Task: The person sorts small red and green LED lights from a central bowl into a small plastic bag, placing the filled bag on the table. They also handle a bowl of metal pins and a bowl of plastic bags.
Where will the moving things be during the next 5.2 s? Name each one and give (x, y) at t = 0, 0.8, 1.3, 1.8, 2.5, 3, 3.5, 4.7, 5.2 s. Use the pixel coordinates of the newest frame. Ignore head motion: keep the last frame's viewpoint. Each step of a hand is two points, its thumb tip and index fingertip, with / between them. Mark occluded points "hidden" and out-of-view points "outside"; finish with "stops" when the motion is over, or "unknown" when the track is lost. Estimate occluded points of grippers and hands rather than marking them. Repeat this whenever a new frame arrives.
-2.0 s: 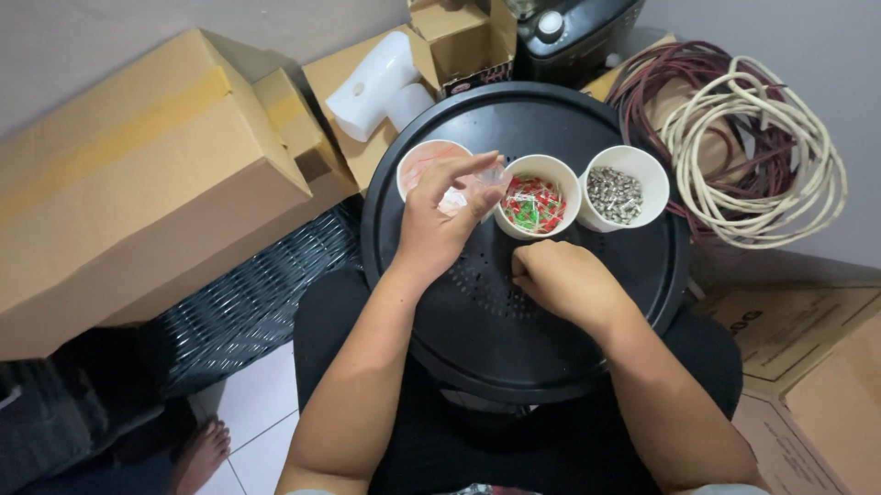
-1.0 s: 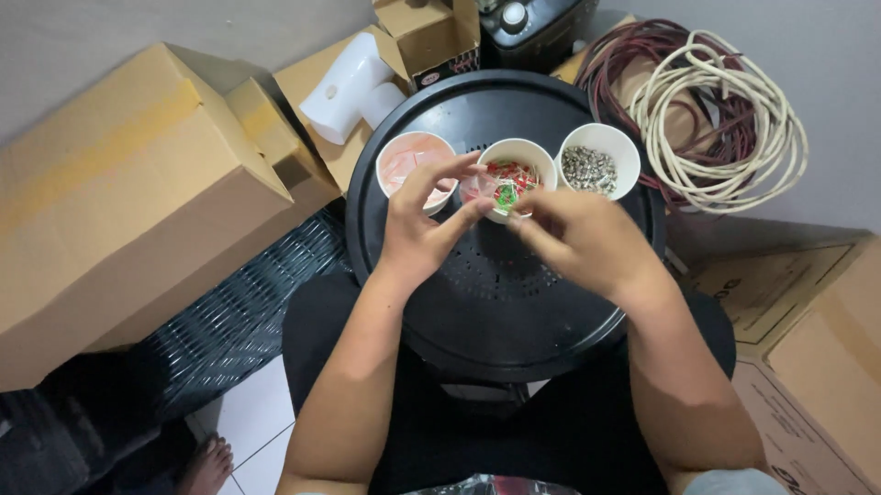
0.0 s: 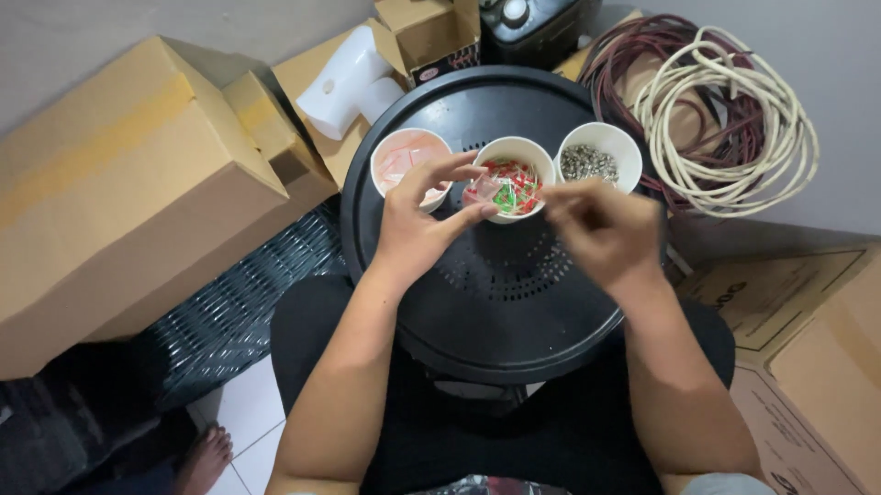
small clear zip bag with red stripe: (482, 193) (502, 202) (501, 207) (505, 199) (512, 209) (511, 210) (506, 211) (509, 161) (511, 146)
left hand: (496, 211)/(474, 152) (510, 221)/(498, 166) (515, 223)/(496, 167) (495, 195)/(477, 132) (504, 205)/(470, 146) (504, 209)/(462, 155) (506, 215)/(492, 165) (501, 197)/(494, 175) (498, 186)/(486, 160)
right hand: (546, 205)/(543, 196) (531, 202)/(531, 188) (517, 204)/(518, 194) (528, 194)/(527, 180) (521, 205)/(517, 201) (518, 205)/(514, 200) (517, 216)/(518, 209) (514, 199)/(514, 177) (523, 169)/(525, 158)

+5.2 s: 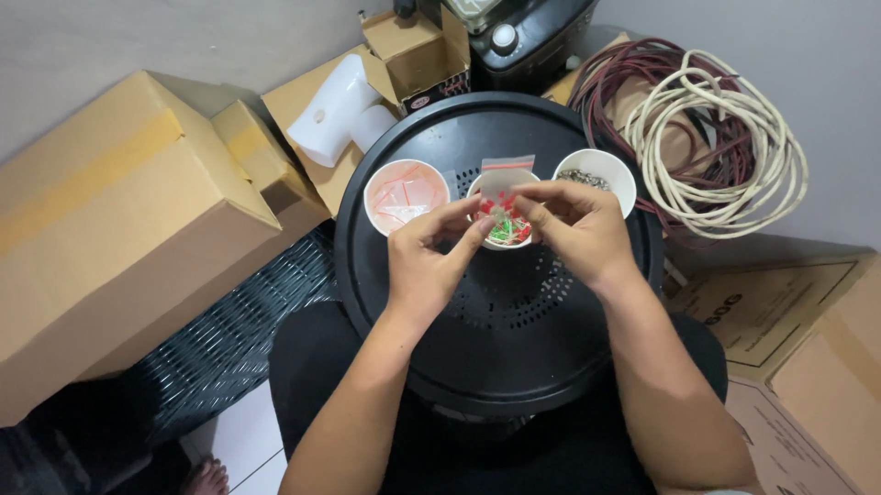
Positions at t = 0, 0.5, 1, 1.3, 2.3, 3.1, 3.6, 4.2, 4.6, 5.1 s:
small clear zip bag with red stripe: (504, 186) (501, 162) (502, 127) (493, 114) (457, 104) (478, 122) stops
left hand: (492, 222)/(479, 195) (485, 172)/(479, 152) (490, 129)/(487, 114) (474, 112)/(480, 100) (434, 108)/(440, 95) (411, 222)/(397, 194) (417, 217)/(407, 194) (438, 217)/(434, 198) (452, 217)/(452, 201) (458, 237)/(460, 229)
right hand: (516, 201)/(518, 189) (512, 174)/(510, 165) (514, 123)/(517, 117) (506, 106)/(504, 102) (483, 104)/(480, 96) (449, 211)/(455, 201) (426, 183)/(428, 166) (487, 228)/(483, 212) (490, 214)/(486, 209) (543, 195)/(545, 192)

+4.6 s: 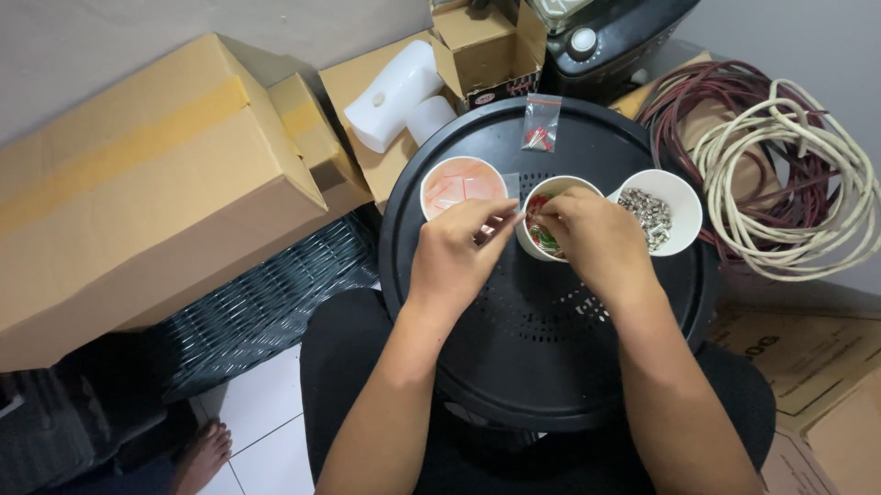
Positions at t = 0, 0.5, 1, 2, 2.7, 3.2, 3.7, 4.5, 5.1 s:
small red LED: hidden (604, 231) (554, 249) hidden hidden hidden hidden hidden hidden
left hand: (513, 219)/(518, 204) (521, 241)/(524, 233) (547, 254)/(552, 243) (489, 261)/(492, 259) (492, 263)/(491, 273) (555, 250)/(560, 234) (565, 224)/(568, 213) (503, 263)/(497, 261) (482, 263)/(482, 271)
right hand: (545, 221)/(541, 215) (607, 209)/(608, 206) (562, 248)/(561, 222) (597, 220)/(585, 206) (560, 228)/(555, 214) (553, 213)/(552, 209) (572, 197)/(565, 193) (590, 187)/(584, 186) (591, 184)/(585, 182)

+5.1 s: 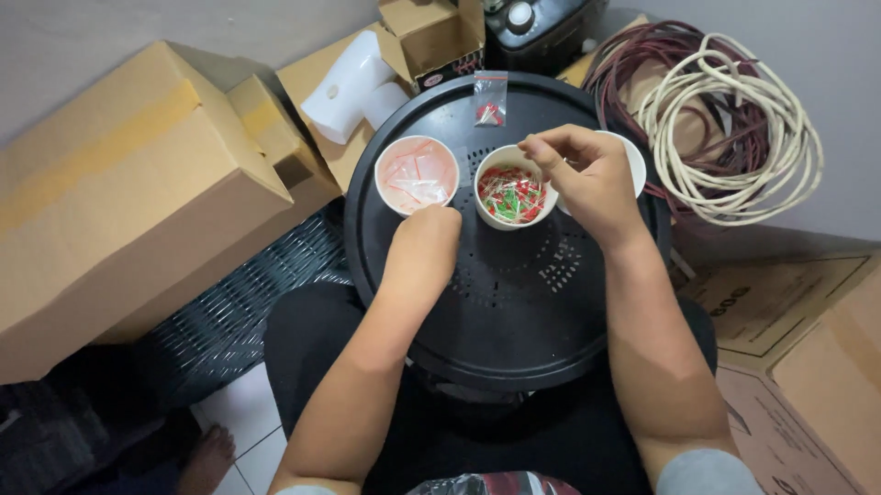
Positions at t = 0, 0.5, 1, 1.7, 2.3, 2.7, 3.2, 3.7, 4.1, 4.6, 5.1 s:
left hand: (442, 235)/(443, 243) (444, 243)/(448, 247) (479, 226)/(487, 219) (489, 187)/(492, 179) (457, 240)/(454, 233) (443, 240)/(442, 237) (448, 238)/(451, 239) (479, 236)/(474, 233) (486, 193)/(486, 181) (490, 183)/(488, 178) (460, 242)/(456, 239)
right hand: (525, 144)/(522, 143) (489, 183)/(487, 170) (493, 185)/(502, 185) (520, 176)/(518, 180) (536, 156)/(538, 158) (533, 160)/(535, 160) (528, 166)/(529, 164) (534, 160)/(534, 161) (519, 174)/(517, 174) (517, 176)/(513, 177) (529, 159)/(529, 169)

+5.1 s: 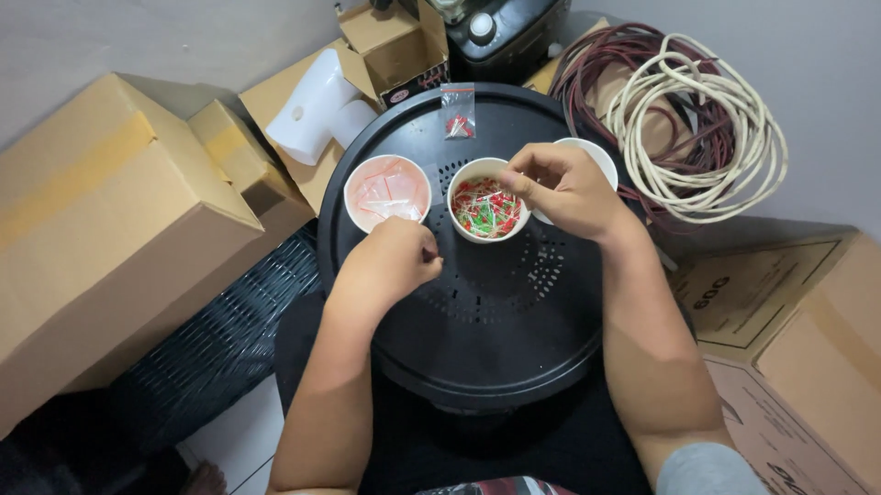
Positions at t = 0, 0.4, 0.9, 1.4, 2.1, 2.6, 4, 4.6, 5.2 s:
left hand: (436, 261)/(433, 257) (432, 259)/(434, 254) (442, 257)/(429, 263) (462, 247)/(462, 245) (467, 205)/(469, 202) (470, 204)/(475, 194) (431, 270)/(428, 276) (448, 260)/(444, 270) (442, 265)/(449, 258)
right hand: (499, 174)/(500, 183) (496, 177)/(497, 185) (475, 200)/(471, 190) (451, 209)/(456, 203) (493, 186)/(494, 175) (494, 196)/(493, 184) (507, 176)/(504, 173) (495, 186)/(492, 176) (464, 212)/(457, 205)

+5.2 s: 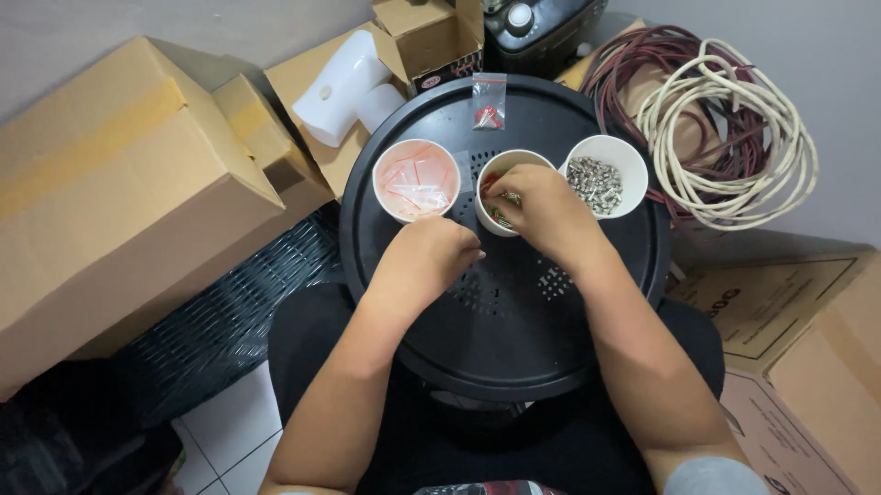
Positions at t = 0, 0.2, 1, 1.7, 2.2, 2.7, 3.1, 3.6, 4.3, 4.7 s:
left hand: (468, 254)/(475, 248) (476, 247)/(481, 241) (475, 214)/(487, 204) (465, 264)/(469, 260) (470, 266)/(472, 262) (473, 261)/(479, 253) (485, 258)/(490, 249) (480, 207)/(488, 193) (467, 266)/(463, 265) (480, 269)/(474, 268)
right hand: (492, 202)/(486, 194) (510, 190)/(503, 183) (516, 194)/(510, 183) (539, 169)/(529, 157) (516, 191)/(512, 172) (505, 205)/(501, 202) (507, 194)/(513, 188) (512, 197)/(502, 189) (535, 177)/(528, 168) (524, 184)/(518, 175)

